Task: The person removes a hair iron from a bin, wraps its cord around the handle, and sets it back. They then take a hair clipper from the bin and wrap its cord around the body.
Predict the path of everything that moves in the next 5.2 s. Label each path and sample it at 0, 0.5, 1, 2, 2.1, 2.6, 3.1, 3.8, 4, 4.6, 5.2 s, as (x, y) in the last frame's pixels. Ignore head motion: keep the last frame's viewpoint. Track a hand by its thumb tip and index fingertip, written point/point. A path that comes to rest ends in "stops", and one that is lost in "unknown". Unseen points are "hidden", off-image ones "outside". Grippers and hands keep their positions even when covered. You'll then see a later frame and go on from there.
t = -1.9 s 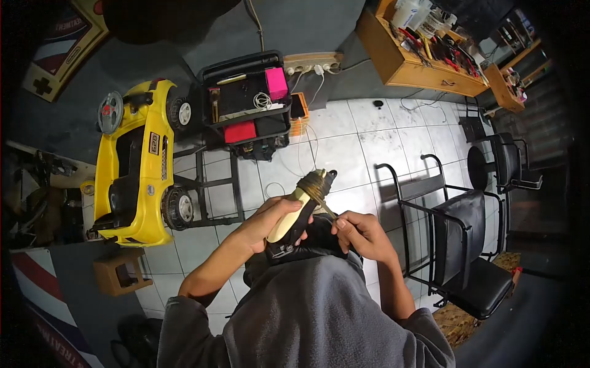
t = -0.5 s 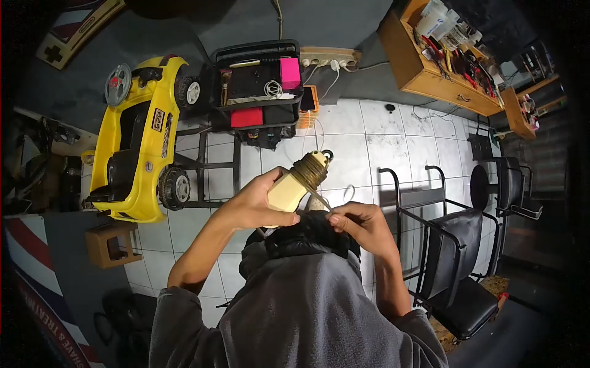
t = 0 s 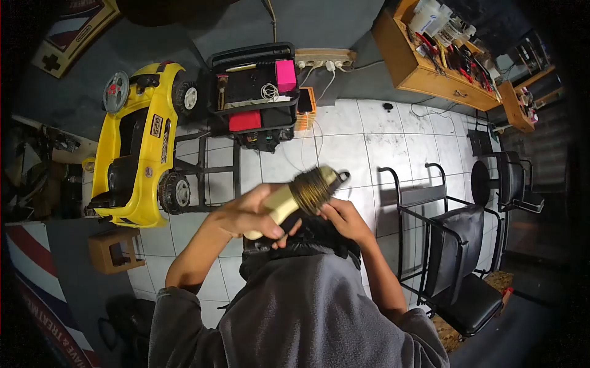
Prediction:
cream and black corded hair clipper: (297, 200) (310, 228) (295, 178) (288, 177) (293, 185) (331, 250) (295, 181) (291, 177) (278, 173) (324, 255) (295, 187)
left hand: (279, 233)/(303, 207) (298, 253)/(301, 222) (296, 208)/(280, 180) (278, 183)/(294, 177) (282, 191)/(300, 184) (321, 269)/(324, 234) (298, 208)/(288, 179) (292, 199)/(279, 176) (274, 184)/(278, 176) (317, 274)/(307, 231) (299, 213)/(288, 192)
right hand: (323, 206)/(320, 212) (321, 210)/(323, 202) (325, 211)/(323, 217) (332, 217)/(324, 216) (331, 212)/(324, 214) (322, 187)/(320, 183) (321, 216)/(328, 212) (328, 218)/(333, 228) (333, 217)/(333, 230) (306, 203)/(307, 196) (329, 231)/(329, 231)

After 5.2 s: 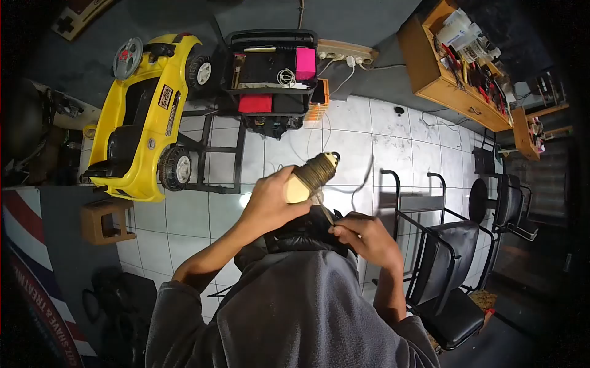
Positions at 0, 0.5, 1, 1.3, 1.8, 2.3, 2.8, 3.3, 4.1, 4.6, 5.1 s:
cream and black corded hair clipper: (308, 178) (305, 166) (310, 173) (321, 188) (334, 232) (323, 199) (289, 152) (294, 154) (311, 160) (330, 201) (318, 209)
left hand: (309, 206)/(300, 182) (309, 188)/(299, 168) (309, 195)/(319, 185) (308, 185)/(323, 189) (324, 233)/(334, 223) (313, 220)/(306, 203) (292, 187)/(276, 149) (289, 177)/(290, 159) (293, 158)/(308, 166) (316, 192)/(319, 199) (316, 223)/(308, 199)
right hand: (337, 228)/(336, 228) (339, 218)/(339, 213) (340, 216)/(334, 216) (343, 217)/(340, 224) (325, 200)/(325, 196) (357, 213)/(360, 204) (335, 225)/(334, 218) (341, 218)/(332, 226) (353, 227)/(345, 242) (325, 197)/(321, 205) (333, 192)/(334, 197)

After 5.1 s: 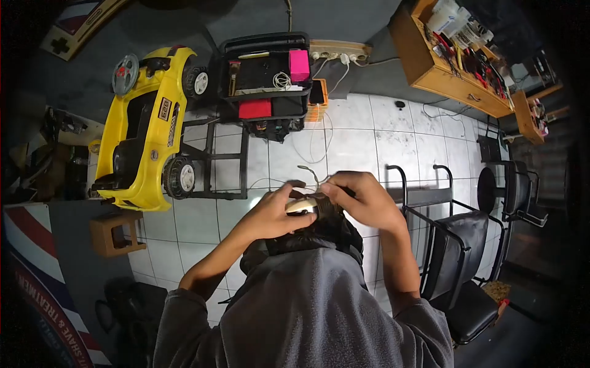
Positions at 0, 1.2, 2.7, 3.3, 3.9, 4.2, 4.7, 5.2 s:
cream and black corded hair clipper: (313, 208) (307, 158) (331, 221) (303, 166) (300, 158) (306, 165) (289, 158) (334, 239)
left hand: (313, 221)/(306, 198) (299, 178)/(290, 156) (316, 232)/(317, 217) (299, 185)/(293, 154) (291, 171)/(291, 153) (289, 167)/(294, 172) (249, 155)/(292, 171) (322, 246)/(315, 228)
right hand: (326, 190)/(329, 195) (317, 196)/(312, 199) (327, 185)/(327, 178) (316, 203)/(323, 201) (315, 199)/(309, 199) (320, 198)/(317, 198) (332, 206)/(327, 209) (326, 168)/(327, 166)

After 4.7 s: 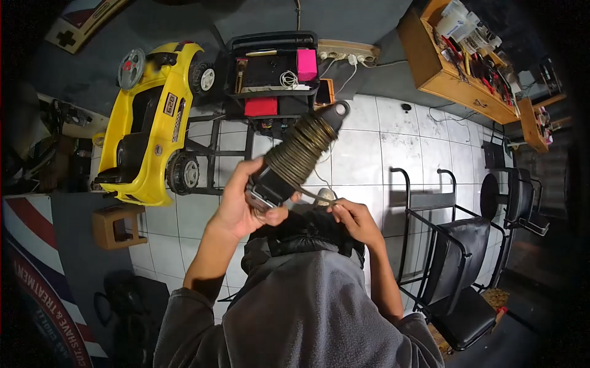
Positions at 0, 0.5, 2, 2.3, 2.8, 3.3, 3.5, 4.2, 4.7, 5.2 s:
cream and black corded hair clipper: (294, 158) (337, 241) (300, 155) (309, 164) (349, 238) (332, 188) (323, 174) (313, 159) (298, 157) (339, 240)
left hand: (255, 154)/(297, 172) (324, 248)/(317, 229) (267, 161)/(302, 171) (272, 165)/(317, 184) (335, 243)/(330, 224) (320, 207)/(319, 185) (312, 195)/(307, 173) (298, 179)/(302, 167) (271, 170)/(293, 174) (313, 244)/(319, 223)
right hand: (336, 208)/(330, 211) (331, 169)/(332, 167) (350, 206)/(342, 208) (342, 208)/(336, 208) (350, 180)/(349, 175) (351, 233)/(356, 223) (344, 224)/(348, 221) (329, 201)/(323, 208) (342, 213)/(339, 219) (330, 179)/(330, 179)

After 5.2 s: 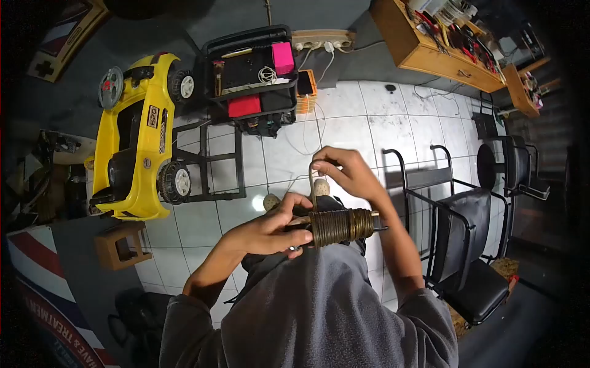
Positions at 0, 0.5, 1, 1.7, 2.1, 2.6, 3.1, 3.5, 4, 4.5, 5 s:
cream and black corded hair clipper: (334, 227) (304, 205) (304, 176) (305, 168) (301, 160) (329, 208) (313, 212) (301, 175) (286, 170) (279, 167) (294, 178)
left hand: (307, 234)/(310, 212) (306, 221)/(300, 190) (294, 198)/(286, 172) (272, 171)/(306, 182) (273, 161)/(303, 166) (303, 200)/(318, 209) (317, 218)/(312, 200) (290, 188)/(292, 175) (263, 174)/(284, 167) (247, 161)/(287, 169) (255, 168)/(292, 185)
right hand: (317, 166)/(317, 165) (319, 211)/(316, 198) (318, 209)/(319, 214) (322, 207)/(316, 210) (337, 206)/(330, 207) (332, 182)/(331, 176) (325, 198)/(322, 189) (316, 212)/(316, 202) (304, 210)/(308, 208) (319, 196)/(323, 205) (328, 188)/(328, 187)

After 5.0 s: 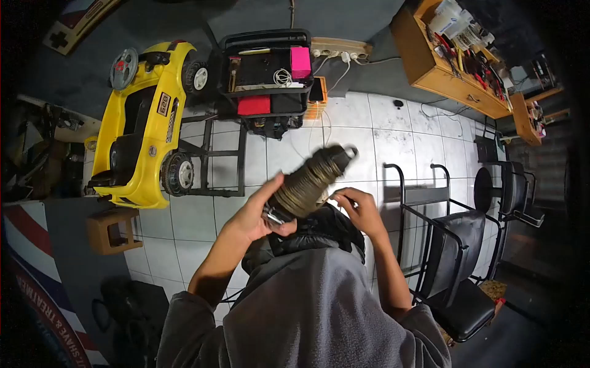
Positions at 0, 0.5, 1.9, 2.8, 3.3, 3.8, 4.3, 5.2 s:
cream and black corded hair clipper: (307, 184) (340, 229) (299, 187) (295, 179) (314, 230) (302, 212) (311, 186) (310, 197)
left hand: (272, 171)/(306, 191) (333, 242)/(332, 224) (289, 210)/(293, 169) (267, 188)/(281, 172) (290, 235)/(295, 225) (306, 234)/(309, 200) (307, 208)/(303, 171) (280, 187)/(312, 201)
right hand: (337, 197)/(336, 196) (347, 187)/(348, 181) (312, 219)/(321, 230) (324, 217)/(322, 232) (319, 211)/(320, 205) (315, 219)/(321, 209) (324, 207)/(328, 217) (324, 205)/(322, 206)

